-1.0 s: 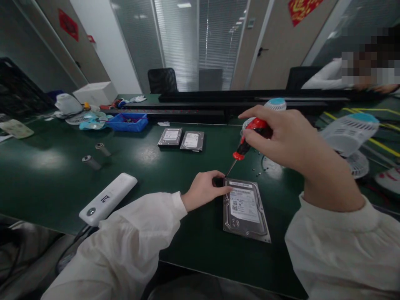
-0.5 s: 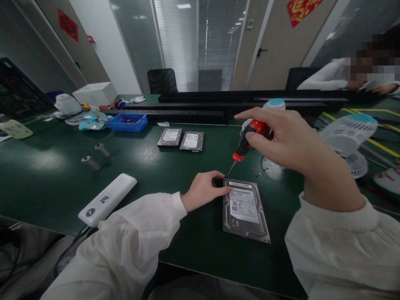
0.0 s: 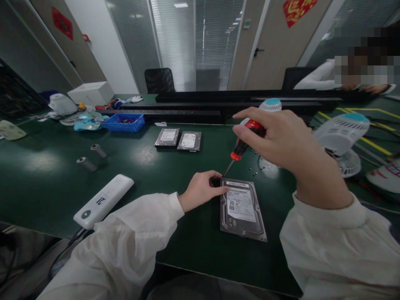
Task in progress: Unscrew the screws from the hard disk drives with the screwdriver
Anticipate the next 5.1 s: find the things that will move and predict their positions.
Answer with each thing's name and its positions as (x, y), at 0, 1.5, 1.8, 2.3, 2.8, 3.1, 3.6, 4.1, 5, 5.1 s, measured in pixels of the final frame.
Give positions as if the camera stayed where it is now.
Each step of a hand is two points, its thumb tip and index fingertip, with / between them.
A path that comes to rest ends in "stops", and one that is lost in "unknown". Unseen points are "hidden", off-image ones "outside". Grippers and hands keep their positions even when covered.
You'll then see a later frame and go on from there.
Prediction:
right hand: (237, 128)/(233, 118) (231, 131)/(239, 131) (243, 134)/(237, 131) (239, 133)/(235, 131) (244, 129)/(239, 128) (234, 129)/(236, 126) (238, 132)/(226, 119) (239, 127)/(225, 112) (230, 129)/(228, 121) (231, 129)/(232, 123)

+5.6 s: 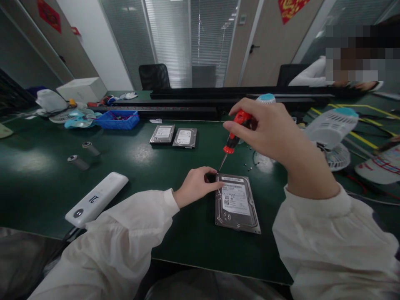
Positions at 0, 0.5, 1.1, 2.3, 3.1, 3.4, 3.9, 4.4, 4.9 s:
red and black screwdriver: (231, 143) (232, 144) (232, 144) (241, 138) (252, 131) (252, 131) (242, 141) (206, 208) (205, 212)
tiny metal screw: hidden hidden hidden (220, 175) (218, 175) (217, 174) (210, 164) (203, 158) (219, 173)
left hand: (224, 183)/(219, 174) (223, 183)/(218, 174) (224, 183)/(218, 174) (219, 176)/(219, 174) (216, 173)/(218, 176) (216, 173)/(217, 178) (209, 162)/(207, 167) (204, 154)/(202, 166) (221, 171)/(215, 177)
right hand: (224, 124)/(227, 119) (227, 125)/(227, 119) (231, 126)/(232, 124) (243, 118)/(246, 119) (258, 111)/(260, 109) (258, 110)/(262, 109) (243, 137)/(248, 127) (209, 226)/(200, 229) (204, 245)/(195, 236)

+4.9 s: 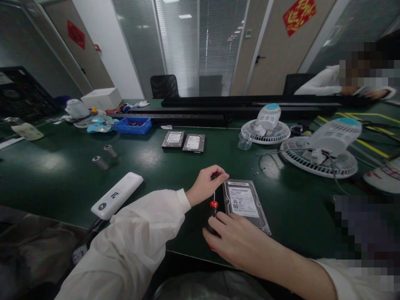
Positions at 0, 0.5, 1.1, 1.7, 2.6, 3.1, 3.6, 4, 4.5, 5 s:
tiny metal screw: (227, 176) (232, 186) (233, 188) (252, 178) (267, 169) hidden hidden hidden hidden hidden
left hand: (230, 173)/(224, 179) (238, 182)/(229, 191) (240, 185)/(229, 195) (237, 180)/(233, 193) (214, 181)/(224, 181) (223, 182)/(225, 178) (234, 244)/(233, 207) (229, 234)/(234, 202) (228, 224)/(235, 199) (224, 219)/(232, 192)
right hand: (213, 242)/(205, 232) (234, 191)/(232, 193) (235, 189)/(234, 191) (252, 178)/(253, 179) (259, 169)/(263, 166) (264, 189)/(270, 197) (256, 233)/(257, 223) (251, 233)/(253, 214) (248, 230)/(246, 212) (261, 213)/(253, 192)

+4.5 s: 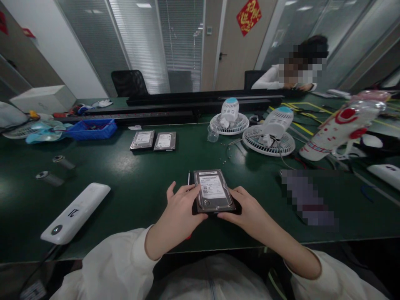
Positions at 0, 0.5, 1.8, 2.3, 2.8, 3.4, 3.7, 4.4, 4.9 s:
red and black screwdriver: (189, 181) (189, 181) (189, 181) (189, 181) (189, 181) (189, 181) (189, 203) (255, 196) (268, 176)
hard disk drive with square white label: (213, 191) (211, 185) hidden hidden (194, 138) stops
hard disk drive with rounded white label: (165, 141) (165, 141) (165, 141) (165, 141) (166, 140) (163, 153) (163, 169) (187, 209) (192, 207)
left hand: (201, 213)/(205, 188) (197, 209)/(202, 182) (169, 158)/(152, 148) (174, 153)/(152, 142) (174, 150)/(151, 143) (170, 165)/(146, 155) (167, 186)/(142, 171) (187, 233)/(163, 209) (173, 236)/(167, 208)
right hand: (218, 214)/(215, 198) (223, 196)/(219, 179) unknown

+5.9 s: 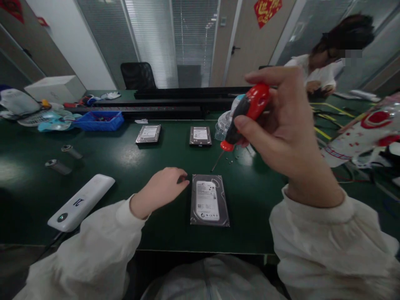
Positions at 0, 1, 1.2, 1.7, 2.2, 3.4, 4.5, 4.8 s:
red and black screwdriver: (236, 129) (237, 146) (235, 146) (234, 147) (234, 150) stops
left hand: (186, 180)/(187, 179) (211, 179)/(217, 180) stops
right hand: (236, 120)/(239, 85) (234, 136)/(235, 120) (232, 137)/(233, 121) (230, 138)/(232, 123) (228, 135)/(234, 127) (228, 131)/(231, 121) (232, 129)/(232, 123) (232, 129)/(229, 124)

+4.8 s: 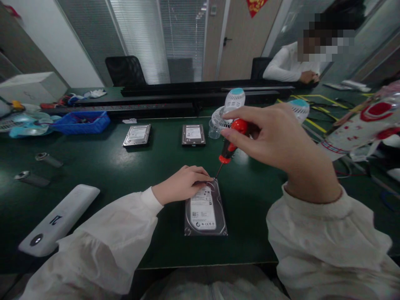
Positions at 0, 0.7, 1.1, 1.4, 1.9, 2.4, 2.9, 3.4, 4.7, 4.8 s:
left hand: (205, 184)/(214, 183) (205, 184)/(214, 182) (205, 184)/(214, 182) (205, 183)/(214, 182) (205, 183)/(214, 182) (204, 183)/(214, 182) (204, 184)/(214, 182) (196, 179)/(197, 175) (197, 182)/(198, 179) (197, 182)/(198, 179)
right hand: (225, 130)/(221, 123) (227, 132)/(219, 123) (226, 130)/(221, 124) (231, 130)/(218, 125) (225, 131)/(218, 125) (221, 134)/(224, 127) (230, 132)/(220, 130) (226, 138)/(218, 131) (219, 131)/(223, 133) (226, 127)/(223, 138)

